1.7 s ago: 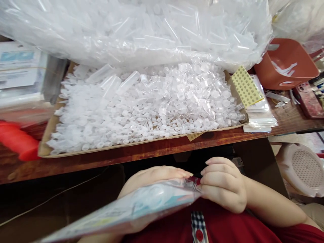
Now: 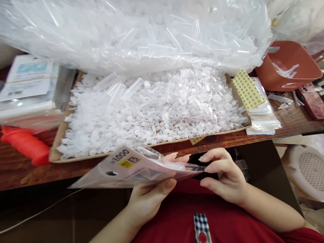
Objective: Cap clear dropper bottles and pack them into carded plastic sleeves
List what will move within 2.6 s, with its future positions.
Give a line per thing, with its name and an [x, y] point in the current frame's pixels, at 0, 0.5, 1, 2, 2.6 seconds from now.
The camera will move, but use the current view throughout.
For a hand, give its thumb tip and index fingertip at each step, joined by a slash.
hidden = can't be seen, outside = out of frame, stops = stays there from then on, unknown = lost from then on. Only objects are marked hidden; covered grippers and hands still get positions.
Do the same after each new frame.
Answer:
filled carded plastic sleeve: [139, 170] [137, 179] [164, 165] [163, 156] [159, 154]
left hand: [176, 177]/[173, 156] [172, 183]/[170, 163] [175, 190]/[181, 165] [170, 189]/[192, 175] [173, 195]/[186, 160]
right hand: [203, 183]/[208, 175] [193, 172]/[196, 172] [195, 178]/[198, 181] [178, 181]/[183, 140] [177, 176]/[183, 134]

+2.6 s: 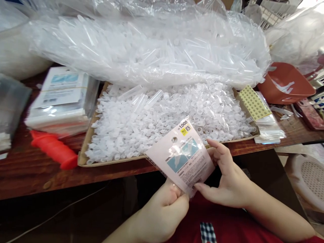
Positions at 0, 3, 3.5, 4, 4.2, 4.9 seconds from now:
pair of clear dropper bottles: hidden hidden hidden [199, 131] [206, 154] [205, 182]
right hand: [199, 180]/[206, 140] [145, 62]/[142, 59] [135, 39]/[140, 40] [193, 115]/[187, 123] [202, 138]/[194, 146] [199, 159]/[192, 155]

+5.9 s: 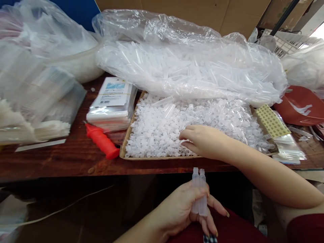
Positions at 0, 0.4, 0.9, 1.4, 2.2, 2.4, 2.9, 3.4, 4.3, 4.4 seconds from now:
pair of clear dropper bottles: [199, 194] [197, 190] [197, 183] [214, 185] [215, 183] [208, 181] [196, 180] [200, 181] [210, 179] [211, 179]
white dropper nozzle tip: hidden hidden [231, 90] [227, 173] [227, 169] [215, 163] [203, 164] [210, 168] [220, 172] [222, 173]
white dropper nozzle tip: hidden hidden hidden hidden hidden hidden hidden [203, 161] [214, 162] [216, 163]
left hand: [208, 184]/[209, 195] [204, 183]/[209, 185] [204, 175]/[209, 185] [226, 182]/[226, 199] [227, 178]/[230, 193] [217, 172]/[221, 187] [205, 175]/[209, 186] [210, 173]/[212, 190] [222, 174]/[215, 192] [223, 175]/[215, 194]
right hand: [183, 143]/[181, 142] [185, 143]/[182, 146] [231, 95]/[228, 92] [233, 168]/[226, 178] [229, 165]/[221, 164] [208, 140]/[202, 142] [188, 145]/[190, 146] [205, 159]/[200, 161] [218, 163]/[215, 163] [218, 163]/[215, 163]

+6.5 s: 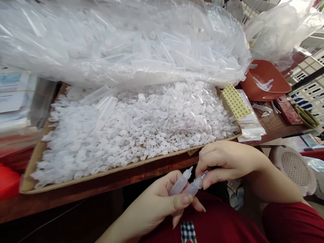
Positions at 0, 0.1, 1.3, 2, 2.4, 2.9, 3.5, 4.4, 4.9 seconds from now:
pair of clear dropper bottles: [184, 189] [182, 185] [177, 194] [166, 199] [152, 191] [163, 188] [173, 185] [183, 189] [190, 193]
white dropper nozzle tip: [188, 173] [184, 168] [183, 176] [176, 188] [155, 172] [166, 171] [176, 168] hidden hidden
clear pointed bottle cap: [201, 179] [198, 174] [195, 187] [182, 193] [170, 178] [179, 177] [189, 174] [199, 184] hidden
clear pointed bottle cap: hidden hidden hidden hidden hidden hidden hidden [192, 178] [200, 181]
left hand: [192, 194]/[190, 190] [192, 192]/[189, 188] [190, 198]/[189, 195] [177, 204]/[171, 210] [160, 189]/[160, 197] [172, 187]/[172, 195] [183, 182]/[182, 187] [194, 192]/[191, 200] [200, 196]/[194, 206]
right hand: [198, 185]/[199, 181] [198, 181]/[206, 176] [193, 195]/[192, 188] [172, 207]/[187, 197] [186, 128]/[182, 129] [181, 130]/[176, 127] [185, 127]/[185, 126] [196, 179]/[190, 174] [199, 196]/[189, 174]

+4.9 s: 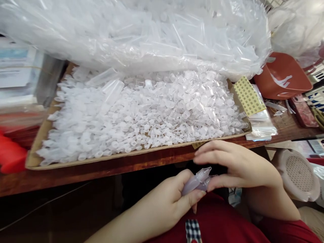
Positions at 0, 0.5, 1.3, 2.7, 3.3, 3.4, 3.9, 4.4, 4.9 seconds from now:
pair of clear dropper bottles: [193, 185] [195, 186] [198, 184] [234, 156] [265, 162] [283, 165] [263, 163] [310, 166] [283, 150]
clear sleeve with printed card: [260, 117] [260, 117] [260, 117] [260, 117] [260, 117] [260, 117] [259, 107] [291, 102] [234, 151]
clear pointed bottle cap: hidden hidden hidden [237, 133] [272, 150] [291, 161] [270, 157] outside hidden
clear pointed bottle cap: [204, 174] [205, 175] [208, 172] [231, 132] [264, 148] [283, 150] [265, 150] outside hidden
left hand: [204, 189]/[196, 198] [205, 191]/[199, 197] [211, 187]/[204, 194] [241, 144]/[244, 152] [283, 168]/[268, 160] [305, 167]/[279, 161] [260, 118]/[255, 117] [295, 119]/[289, 106] [222, 182]/[257, 171]
right hand: [204, 189]/[194, 166] [203, 187]/[202, 177] [206, 179]/[200, 173] [258, 155]/[246, 175] [278, 185]/[242, 178] [287, 180]/[255, 184] [261, 170]/[245, 171] [294, 166]/[282, 164] [270, 166]/[255, 164]

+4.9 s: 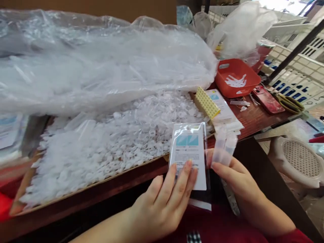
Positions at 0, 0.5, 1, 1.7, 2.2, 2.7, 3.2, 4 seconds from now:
pair of clear dropper bottles: [224, 148] [162, 157] [163, 164] [164, 174] [160, 201] [160, 196] [165, 197] [163, 202]
clear sleeve with printed card: [189, 159] [131, 179] [137, 168] [132, 162] [131, 161] [136, 165] [146, 171] [144, 173]
left hand: [182, 191]/[201, 173] [131, 227]/[94, 187] [136, 202]/[136, 179] [141, 197]/[138, 175] [140, 207]/[136, 173] [145, 200]/[146, 184] [156, 212]/[162, 183] [155, 220]/[157, 172]
right hand: [213, 166]/[206, 166] [146, 176]/[152, 178] unknown

